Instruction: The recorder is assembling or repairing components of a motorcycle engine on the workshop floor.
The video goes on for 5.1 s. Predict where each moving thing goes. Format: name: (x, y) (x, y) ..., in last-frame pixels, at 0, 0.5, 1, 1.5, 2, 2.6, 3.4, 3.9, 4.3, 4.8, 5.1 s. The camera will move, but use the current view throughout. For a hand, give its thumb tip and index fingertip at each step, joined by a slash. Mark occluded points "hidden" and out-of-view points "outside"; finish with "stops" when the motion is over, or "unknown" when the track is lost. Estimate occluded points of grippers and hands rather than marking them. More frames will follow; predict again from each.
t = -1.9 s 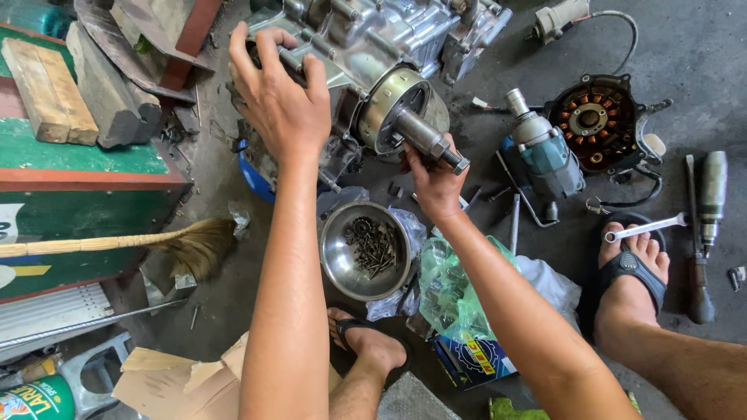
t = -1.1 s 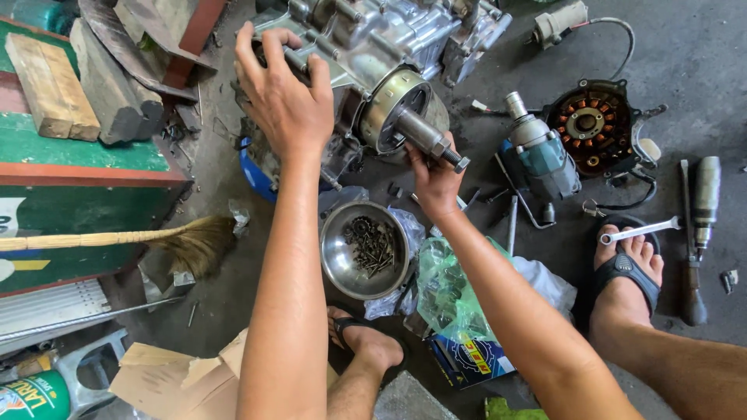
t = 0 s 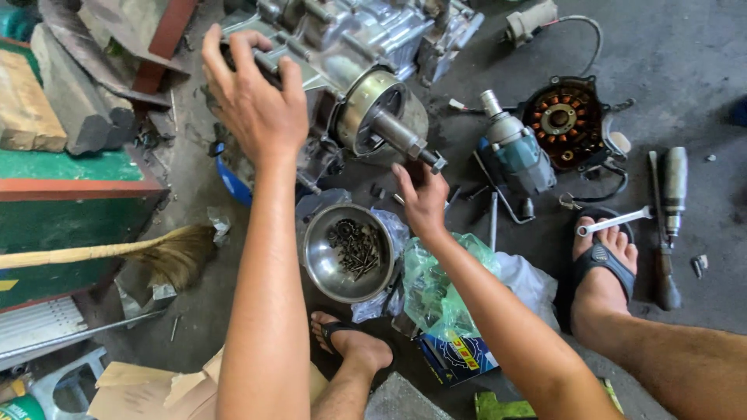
motorcycle engine with flywheel: (330, 70) (328, 62) (323, 67) (320, 69) (311, 72) (304, 81) (305, 78) (305, 79) (308, 78) (307, 76) (314, 73)
short dark hex bit: (454, 195) (452, 196) (366, 141) (357, 135) (343, 137) hidden hidden hidden hidden hidden hidden
left hand: (283, 61)/(269, 49) (282, 57)/(264, 45) (281, 60)/(260, 49) (279, 61)/(258, 50) (273, 62)/(253, 51) (273, 63)/(243, 51) (271, 64)/(245, 52) (274, 65)/(244, 51) (276, 63)/(249, 54) (272, 66)/(250, 59) (277, 64)/(257, 58)
right hand: (400, 170)/(408, 167) (451, 197)/(458, 192) (379, 161)/(384, 144) (374, 154)/(375, 135) (360, 138)/(365, 133) (358, 143)/(354, 119) (358, 148)/(354, 118) (355, 143)/(352, 127) (354, 142)/(359, 137) (355, 176)/(353, 150) (462, 230)/(464, 216)

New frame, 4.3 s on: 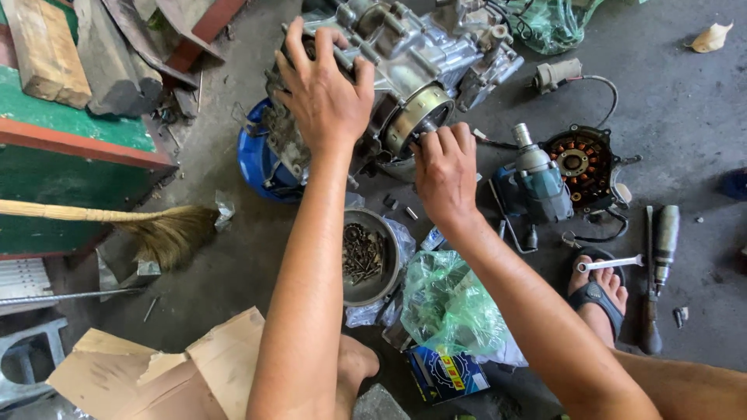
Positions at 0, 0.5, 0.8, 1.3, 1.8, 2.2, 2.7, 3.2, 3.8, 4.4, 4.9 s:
silver combination wrench: (610, 264) (610, 264) (610, 264) (615, 258) (411, 267) (397, 258) (413, 127) (447, 95) (429, 120) (429, 111) (421, 125)
motorcycle engine with flywheel: (385, 82) (385, 80) (391, 78) (369, 88) (355, 90) (349, 88) (338, 91) (332, 94) stops
left hand: (361, 62)/(341, 49) (357, 64)/(341, 53) (362, 63)/(347, 54) (361, 65)/(339, 53) (351, 62)/(328, 53) (344, 62)/(317, 51) (345, 60)/(317, 45) (381, 162)/(391, 103) (370, 120)/(386, 103) stops
right hand: (413, 146)/(421, 142) (406, 177)/(414, 152) (472, 252)/(475, 239) (596, 258)/(595, 261) (413, 272)/(407, 275) (403, 209)/(378, 204) (411, 133)/(409, 129) (413, 142)/(420, 136) (401, 150)/(402, 141) (401, 150)/(403, 148) (393, 151)/(400, 157)

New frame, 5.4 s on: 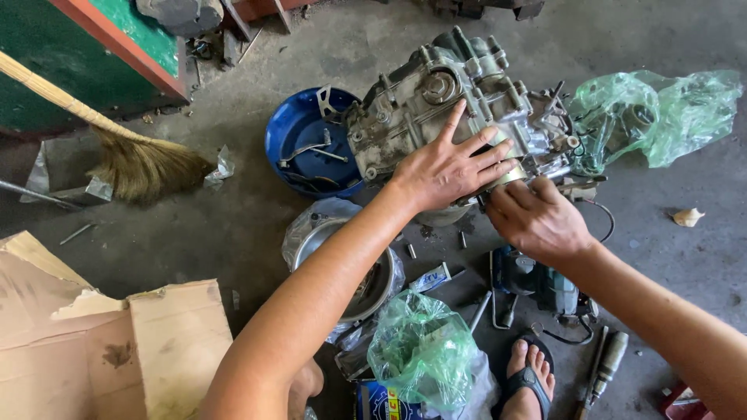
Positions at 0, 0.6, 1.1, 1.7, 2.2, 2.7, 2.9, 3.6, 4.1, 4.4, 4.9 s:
silver combination wrench: (560, 187) (541, 191) (527, 193) (526, 191) (524, 188) (483, 192) (471, 193) (541, 184) (540, 183) (497, 193) (513, 190)
motorcycle engine with flywheel: (455, 123) (459, 121) (459, 120) (470, 119) (473, 124) (477, 121) (473, 122) (479, 121) stops
left hand: (457, 167)/(505, 155) (458, 173)/(507, 158) (502, 198)/(514, 155) (495, 203)/(517, 158) (499, 195)/(515, 158) (495, 203)/(520, 156) (490, 189)/(508, 158) (498, 195)/(517, 157) (503, 192)/(521, 156) (493, 192)/(516, 156) (500, 187)/(518, 156)
right hand: (498, 200)/(499, 205) (497, 202)/(504, 194) (568, 201)/(553, 187) (571, 196)/(554, 197) (504, 193)/(511, 180) (541, 173)/(529, 175) (479, 201)/(477, 191) (572, 168)/(559, 171) (547, 175)/(532, 181) (516, 190)/(508, 188) (531, 177)/(525, 191)

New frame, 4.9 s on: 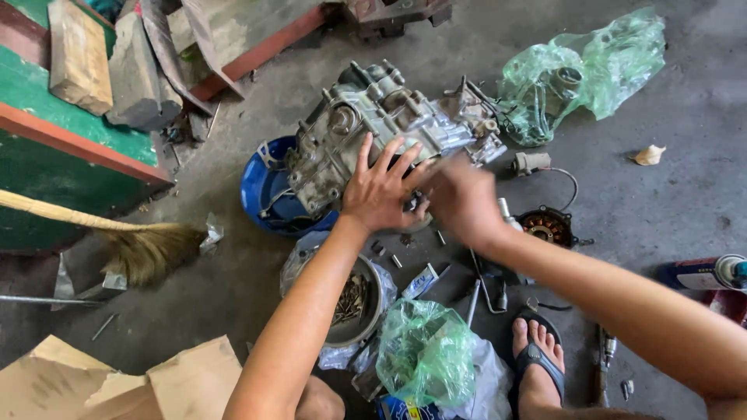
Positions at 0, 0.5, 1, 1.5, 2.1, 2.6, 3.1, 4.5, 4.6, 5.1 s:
silver combination wrench: (426, 191) (437, 185) (449, 177) (454, 175) (412, 203) hidden hidden hidden (393, 225) (393, 231)
right hand: (438, 176)/(438, 189) (451, 165)/(448, 179) (448, 163)/(448, 174) (468, 147)/(463, 156) (408, 211)/(408, 206) (425, 187)/(428, 191) (422, 205)/(421, 207) (424, 196)/(432, 192) (398, 221)/(406, 223) (402, 218)/(403, 215)

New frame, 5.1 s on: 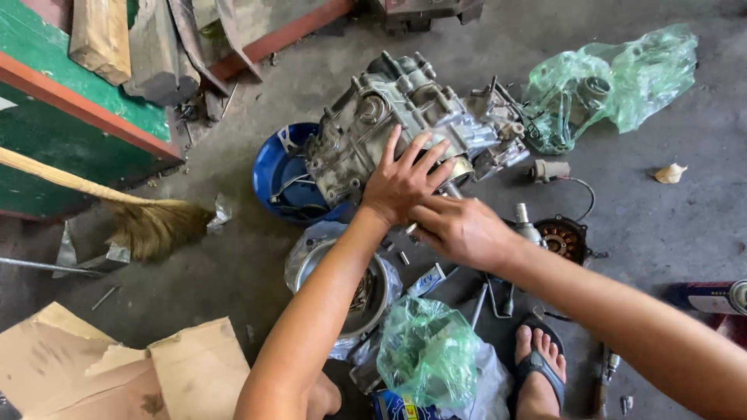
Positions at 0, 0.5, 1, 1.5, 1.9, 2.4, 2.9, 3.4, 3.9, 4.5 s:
silver combination wrench: (416, 226) (415, 216) (429, 212) hidden hidden hidden hidden hidden (481, 165) (452, 304)
right hand: (426, 214)/(427, 211) (425, 215)/(428, 213) (437, 210)/(439, 208) (446, 187)/(448, 188) (452, 186)/(460, 186) (455, 186)/(458, 175) (465, 167)/(463, 176) (464, 166)/(462, 177) (501, 132)/(492, 148) (450, 312)/(462, 313)

